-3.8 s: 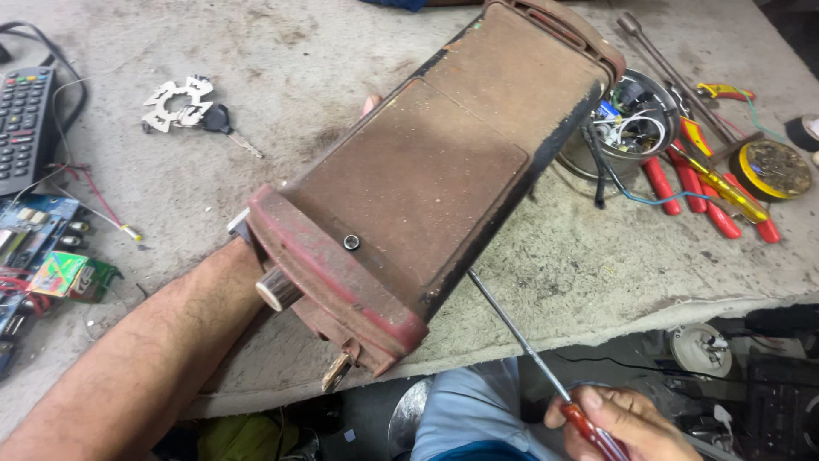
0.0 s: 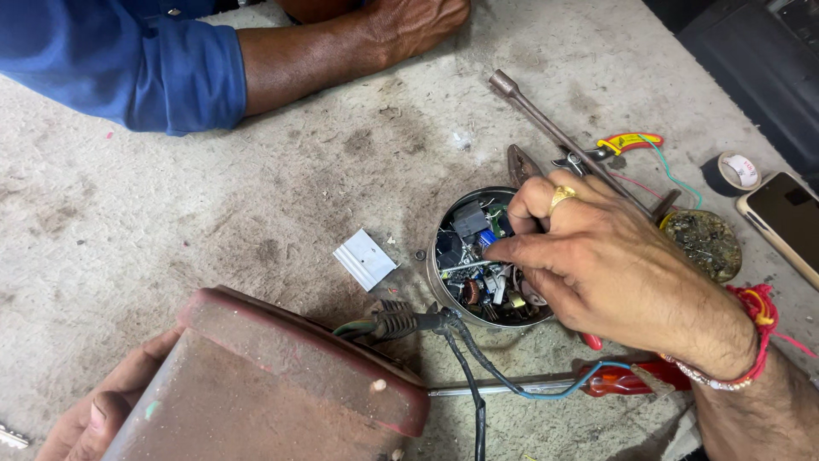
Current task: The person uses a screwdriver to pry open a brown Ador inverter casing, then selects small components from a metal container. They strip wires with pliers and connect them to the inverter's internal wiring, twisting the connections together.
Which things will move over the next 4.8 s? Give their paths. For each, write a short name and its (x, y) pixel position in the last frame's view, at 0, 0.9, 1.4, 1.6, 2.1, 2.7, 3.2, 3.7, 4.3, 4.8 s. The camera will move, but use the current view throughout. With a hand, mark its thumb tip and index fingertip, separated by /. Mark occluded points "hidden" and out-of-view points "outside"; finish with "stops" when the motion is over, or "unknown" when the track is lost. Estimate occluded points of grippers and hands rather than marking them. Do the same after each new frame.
brown Ador inverter: hidden (276, 388) (266, 387) (259, 388) (257, 390) (250, 383) (252, 378) (250, 377) (255, 362) (222, 384)
right hand: (526, 272)/(500, 261) (551, 280)/(536, 274) (512, 294)/(504, 262) (511, 268)/(511, 235) (496, 301)/(484, 274) (519, 287)/(512, 267) (528, 254)/(497, 247) (536, 260)/(520, 245) (496, 270)/(506, 259) (537, 201)/(535, 202)

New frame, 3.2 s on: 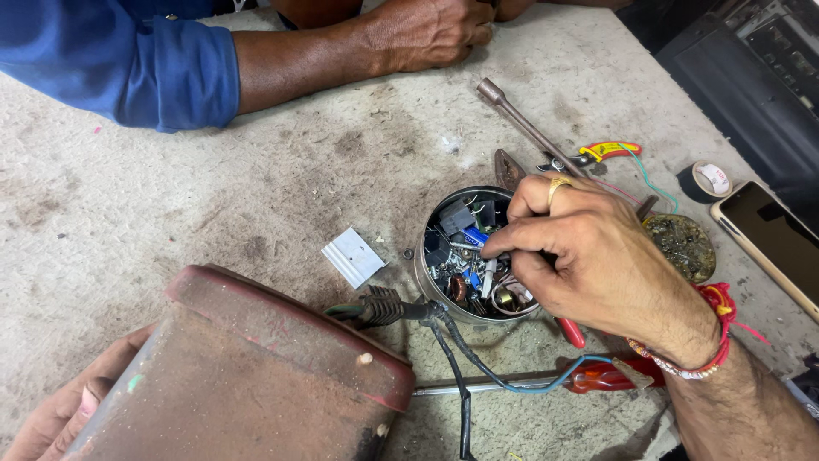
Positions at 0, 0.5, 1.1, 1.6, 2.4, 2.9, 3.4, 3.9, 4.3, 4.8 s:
brown Ador inverter: (237, 382) (234, 379) (240, 366) (206, 386) outside outside outside outside outside outside
left hand: (518, 68)/(515, 78) (159, 321)/(189, 300) (139, 341)/(165, 309) (385, 144)/(405, 93) unknown
right hand: (514, 255)/(485, 247) (522, 260)/(507, 246) (483, 270)/(493, 260) (522, 201)/(521, 203) (737, 273)/(723, 276) outside/(348, 437) outside outside outside/(262, 421) outside

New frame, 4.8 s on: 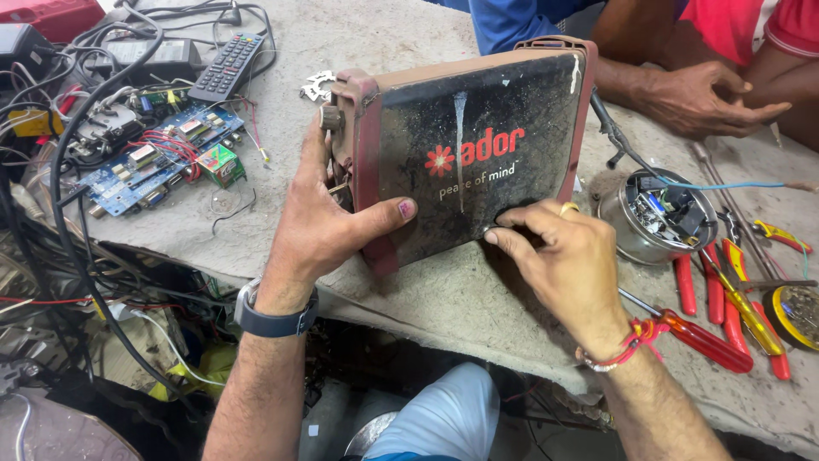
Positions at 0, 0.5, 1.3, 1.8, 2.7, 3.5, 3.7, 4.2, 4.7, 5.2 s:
brown Ador inverter: (463, 151) (483, 142) (453, 161) (391, 143) (403, 156) stops
round metal tin of small components: (660, 216) (660, 216) (660, 216) (660, 216) (702, 302) (647, 336) (639, 321) (649, 320) (653, 339) (655, 344)
left hand: (410, 208)/(346, 99) (415, 207)/(329, 97) (404, 233)/(339, 123) (325, 212)/(313, 161) (372, 260)/(326, 209) outside/(757, 446) (724, 460)/(715, 419) (685, 417)/(734, 353) (591, 397)/(690, 260) (592, 379)/(676, 276)
right hand: (487, 233)/(505, 218) (490, 234)/(518, 212) (692, 276)/(674, 262) (746, 229)/(724, 218) (695, 368)/(728, 367) (630, 402)/(669, 392) (628, 391)/(662, 375) (640, 396)/(668, 380) (651, 406)/(666, 389) (654, 400)/(647, 364)

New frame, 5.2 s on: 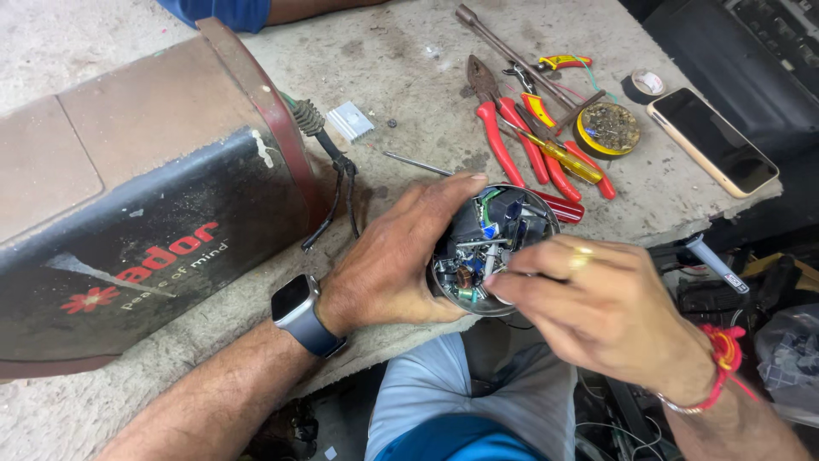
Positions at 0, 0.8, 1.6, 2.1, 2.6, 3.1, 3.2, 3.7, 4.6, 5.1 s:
round metal tin of small components: (494, 250) (490, 247) (484, 239) (489, 240) (488, 247) (488, 244) (486, 243) (485, 244) (489, 244) (483, 115)
left hand: (467, 310)/(475, 179) (470, 308)/(472, 173) (466, 307)/(463, 169) (471, 309)/(470, 168) (471, 309)/(472, 174) (473, 310)/(473, 169) (472, 310)/(471, 168) (473, 309)/(466, 169) (474, 309)/(486, 191) (505, 173)/(452, 79)
right hand: (515, 304)/(490, 281) (494, 294)/(467, 267) (462, 260)/(451, 231) (545, 281)/(536, 244) (487, 273)/(475, 249) (483, 254)/(472, 232) (476, 256)/(462, 235) (465, 249)/(467, 231) (642, 182)/(632, 187) (590, 192)/(588, 187)

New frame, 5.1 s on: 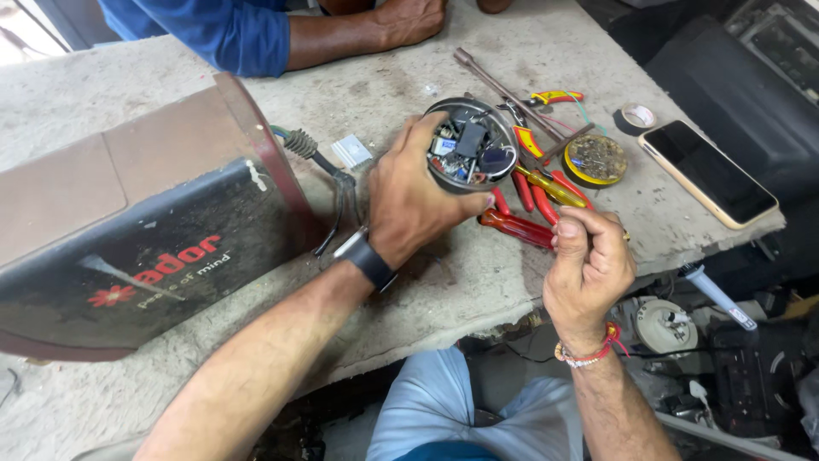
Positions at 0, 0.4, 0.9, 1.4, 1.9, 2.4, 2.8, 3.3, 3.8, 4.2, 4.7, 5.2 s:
brown Ador inverter: (143, 224) (143, 224) (144, 216) (161, 197) (165, 190) (174, 187) (171, 189) (169, 194) (168, 199) (168, 203) (164, 208) (169, 217)
red-handled screwdriver: (493, 219) (493, 219) (493, 219) (493, 219) (493, 219) (493, 219) (493, 219) (493, 219) (493, 219) (493, 219) (493, 219) (450, 219)
round metal tin of small components: (467, 147) (450, 115) stops
small screw: hidden hidden (557, 210) (412, 233) (234, 262) (227, 266) (224, 266) (228, 266) (227, 270) (232, 273) (237, 278) (242, 282)
left hand: (487, 200)/(439, 116) (493, 164)/(403, 83) (72, 294)/outside (96, 263)/(42, 216) (93, 253)/(24, 213) (96, 258)/outside (98, 258)/outside (96, 263)/outside (94, 263)/(13, 212) (100, 267)/(13, 212) (103, 273)/(0, 207) (128, 287)/(13, 233)
right hand: (568, 219)/(568, 214) (571, 206)/(571, 196) (554, 223)/(559, 212) (390, 267)/(390, 260) (245, 261)/(259, 235) (236, 268)/(234, 249) (239, 271)/(227, 262) (238, 268)/(241, 264) (234, 272)/(238, 266) (236, 272)/(249, 273) (233, 279)/(260, 274) (469, 230)/(497, 209)

